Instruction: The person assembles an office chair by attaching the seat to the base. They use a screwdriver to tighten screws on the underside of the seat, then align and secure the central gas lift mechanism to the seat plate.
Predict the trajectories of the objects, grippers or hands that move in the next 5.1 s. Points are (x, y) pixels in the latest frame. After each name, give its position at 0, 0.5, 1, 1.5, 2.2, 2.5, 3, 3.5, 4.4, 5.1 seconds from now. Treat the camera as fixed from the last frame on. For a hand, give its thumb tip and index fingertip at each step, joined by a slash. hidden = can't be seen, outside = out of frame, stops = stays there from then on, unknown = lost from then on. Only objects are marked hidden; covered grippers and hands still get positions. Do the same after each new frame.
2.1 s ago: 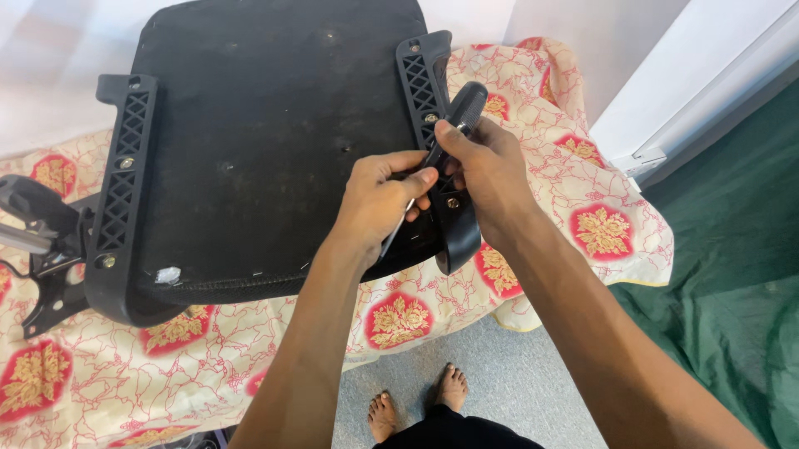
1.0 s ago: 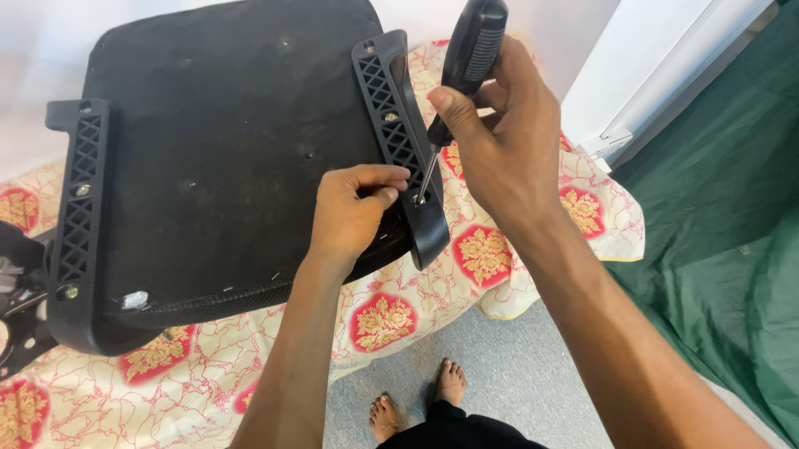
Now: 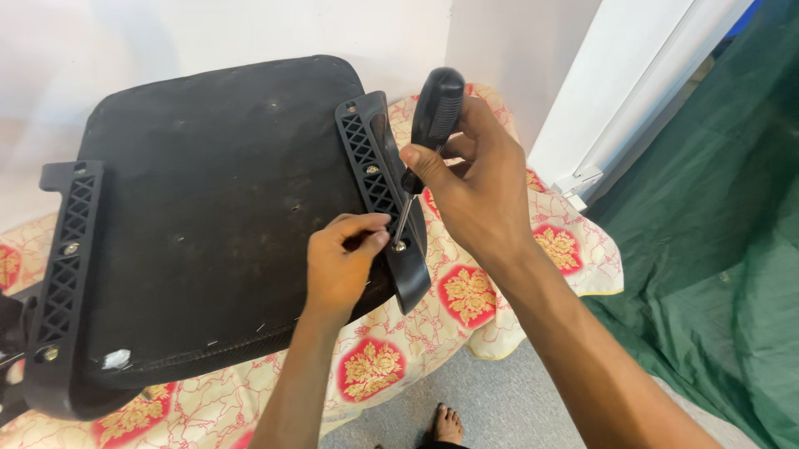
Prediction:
black-handled screwdriver: (419, 162) (421, 166) (411, 166) (418, 169) (409, 174) (415, 172) (400, 175) (392, 172) (407, 175) (402, 184)
left hand: (387, 235)/(389, 218) (386, 240)/(389, 223) (388, 242)/(390, 223) (416, 233)/(409, 222) (405, 237)/(408, 228) (407, 243)/(395, 228) (403, 282)/(385, 280) (428, 311)/(384, 219) (406, 237)/(394, 231) (347, 279)/(329, 278)
right hand: (407, 149)/(428, 111) (408, 153)/(430, 118) (391, 158)/(421, 117) (382, 161)/(426, 132) (383, 182)/(436, 140) (374, 167)/(435, 111) (381, 171)/(384, 148) (377, 186)/(389, 164) (381, 188)/(409, 168) (397, 182)/(367, 122)

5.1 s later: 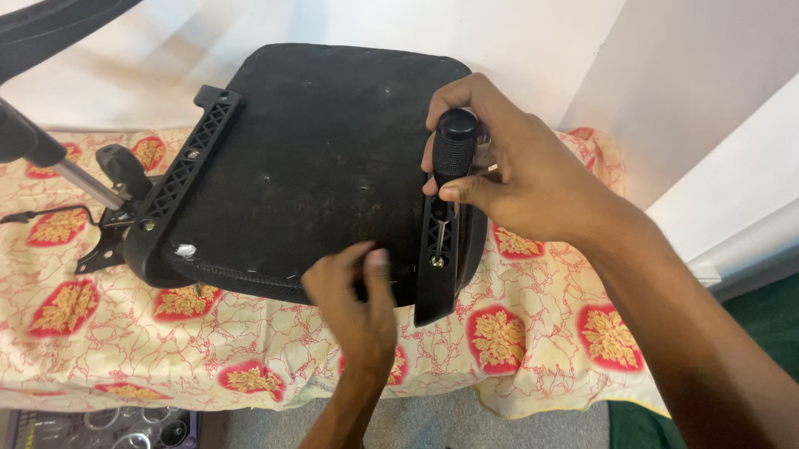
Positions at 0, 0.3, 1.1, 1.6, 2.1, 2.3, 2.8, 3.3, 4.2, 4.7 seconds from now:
black-handled screwdriver: (448, 187) (446, 194) (490, 168) (485, 174) (470, 161) (475, 159) (470, 169) (467, 167) (472, 155) (457, 160)
left hand: (383, 255)/(369, 248) (331, 259)/(344, 256) (347, 240)/(356, 255) (345, 239)/(354, 252) (340, 220)/(345, 240) (346, 224)/(348, 247) (343, 227)/(349, 246) (342, 231)/(349, 250) (344, 227)/(349, 244) (344, 229)/(353, 241)
right hand: (446, 184)/(435, 124) (445, 190)/(419, 140) (446, 120)/(465, 120) (469, 59)/(476, 103) (460, 149)/(452, 96) (450, 149)/(453, 101) (460, 143)/(477, 51) (433, 152)/(461, 91) (465, 131)/(459, 101) (424, 141)/(449, 105)

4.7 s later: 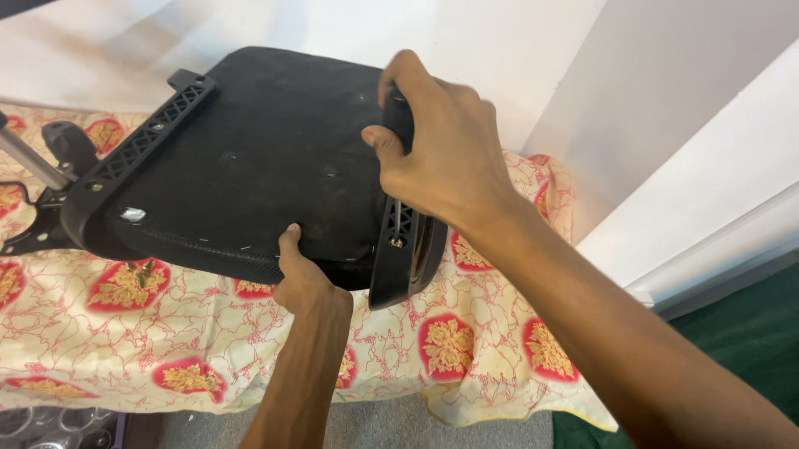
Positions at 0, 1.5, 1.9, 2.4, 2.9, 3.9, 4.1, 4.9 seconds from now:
black-handled screwdriver: (398, 156) (407, 140) (407, 133) (390, 135) (429, 139) (378, 134) (417, 134) (488, 231)
black chair seat with armrests: (285, 160) (278, 151) (275, 161) (281, 154) (284, 151) (294, 140) (294, 143) (299, 158)
left hand: (294, 225)/(303, 241) (391, 251)/(308, 245) (388, 248)/(302, 247) (392, 249)/(309, 250) (395, 247)/(309, 243) (399, 250)/(319, 243) (399, 251)/(319, 245) (362, 236)/(305, 247)
right hand: (369, 135)/(392, 103) (401, 110)/(399, 69) (396, 96)/(402, 82) (348, 54)/(371, 92) (427, 48)/(432, 85) (346, 81)/(345, 90) (399, 63)/(402, 78) (444, 158)/(461, 164)

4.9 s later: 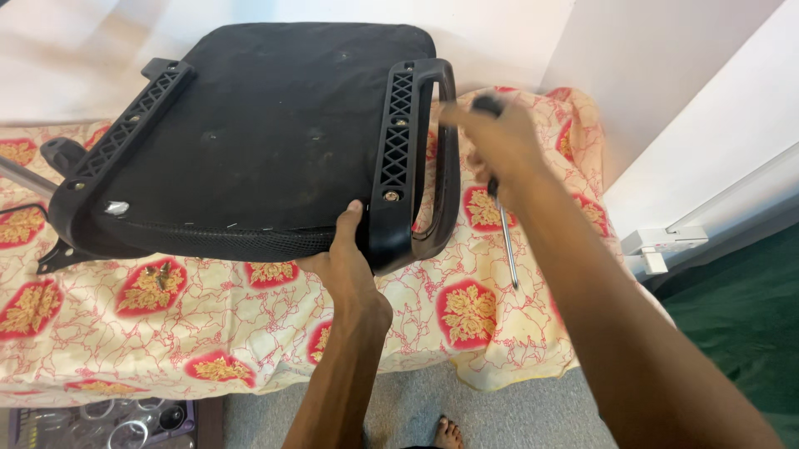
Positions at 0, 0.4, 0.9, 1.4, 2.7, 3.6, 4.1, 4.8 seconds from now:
black-handled screwdriver: (496, 187) (435, 168) (426, 166) (441, 216) (418, 139) (426, 138) (429, 138) (285, 159)
black chair seat with armrests: (281, 131) (273, 128) (269, 127) (269, 119) (268, 123) (285, 128) (286, 130) (282, 135)
left hand: (358, 208)/(305, 225) (368, 224)/(298, 229) (368, 220)/(305, 229) (322, 209)/(298, 230) (280, 222)/(282, 246) (176, 123)/(128, 124) (174, 126)/(135, 127) (245, 132)/(233, 101)
right hand: (436, 109)/(459, 115) (360, 185)/(436, 142) (370, 182)/(417, 168) (392, 146)/(419, 151) (379, 133)/(415, 134) (385, 136)/(425, 140) (389, 140)/(429, 135) (271, 103)/(285, 95)

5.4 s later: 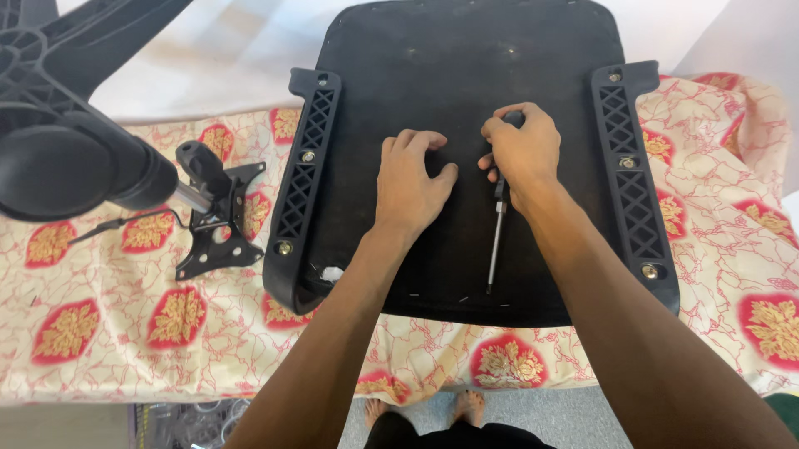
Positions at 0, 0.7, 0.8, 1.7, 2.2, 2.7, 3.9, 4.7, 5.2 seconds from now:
black-handled screwdriver: (502, 193) (424, 195) (418, 200) (388, 208) (363, 196) stops
black chair seat with armrests: (468, 160) (468, 160) (468, 160) (468, 160) (460, 160) (453, 160) (430, 156) (427, 164) (427, 164)
star chair base with gas lift and plate: (144, 175) (144, 175) (144, 175) (144, 175) (144, 175) (128, 151) (153, 141) (164, 139) (148, 109)
left hand: (452, 170)/(442, 143) (376, 160)/(368, 136) (350, 142)/(347, 131) (224, 161)/(204, 148) (273, 164)/(264, 140) (199, 173)/(196, 165) (174, 167)/(88, 160) (165, 150)/(145, 136) (154, 130)/(133, 114)
right hand: (491, 129)/(495, 119) (431, 146)/(471, 111) (430, 152)/(474, 109) (402, 165)/(422, 117) (351, 166)/(370, 117) (343, 165)/(368, 112) (225, 166)/(243, 155) (190, 168)/(219, 147) (177, 181)/(200, 122)

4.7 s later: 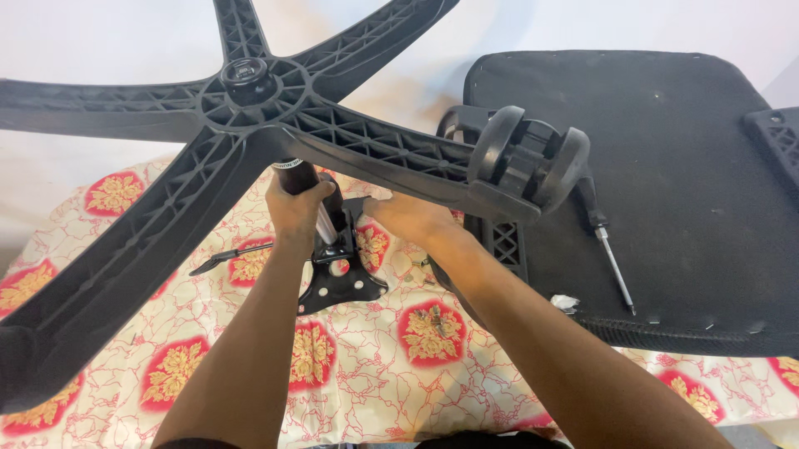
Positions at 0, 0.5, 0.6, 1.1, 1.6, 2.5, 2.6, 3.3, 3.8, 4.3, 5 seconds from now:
black-handled screwdriver: (597, 222) (597, 222) (597, 222) (597, 222) (597, 222) (597, 222) (591, 224) (525, 249) stops
star chair base with gas lift and plate: (295, 177) (284, 147) (278, 129) (245, 34) outside (750, 7) (768, 16) (705, 44) (681, 60) (671, 65) (664, 68)
left hand: (329, 187)/(310, 173) (320, 168)/(301, 151) (317, 155)/(297, 139) outside outside (683, 158)/(698, 115) (633, 219)/(645, 173) (547, 225)/(559, 192) (578, 227)/(568, 184) (586, 226)/(568, 185) (587, 224)/(568, 184)
right hand: (368, 205)/(383, 185) (371, 218)/(388, 160) (375, 224)/(390, 167) (283, 204)/(304, 123) (467, 14)/(481, 67) outside/(720, 14) (725, 11)/(731, 25) (664, 59)/(672, 72) (635, 74)/(642, 89) (637, 82)/(643, 98) (632, 83)/(637, 97)

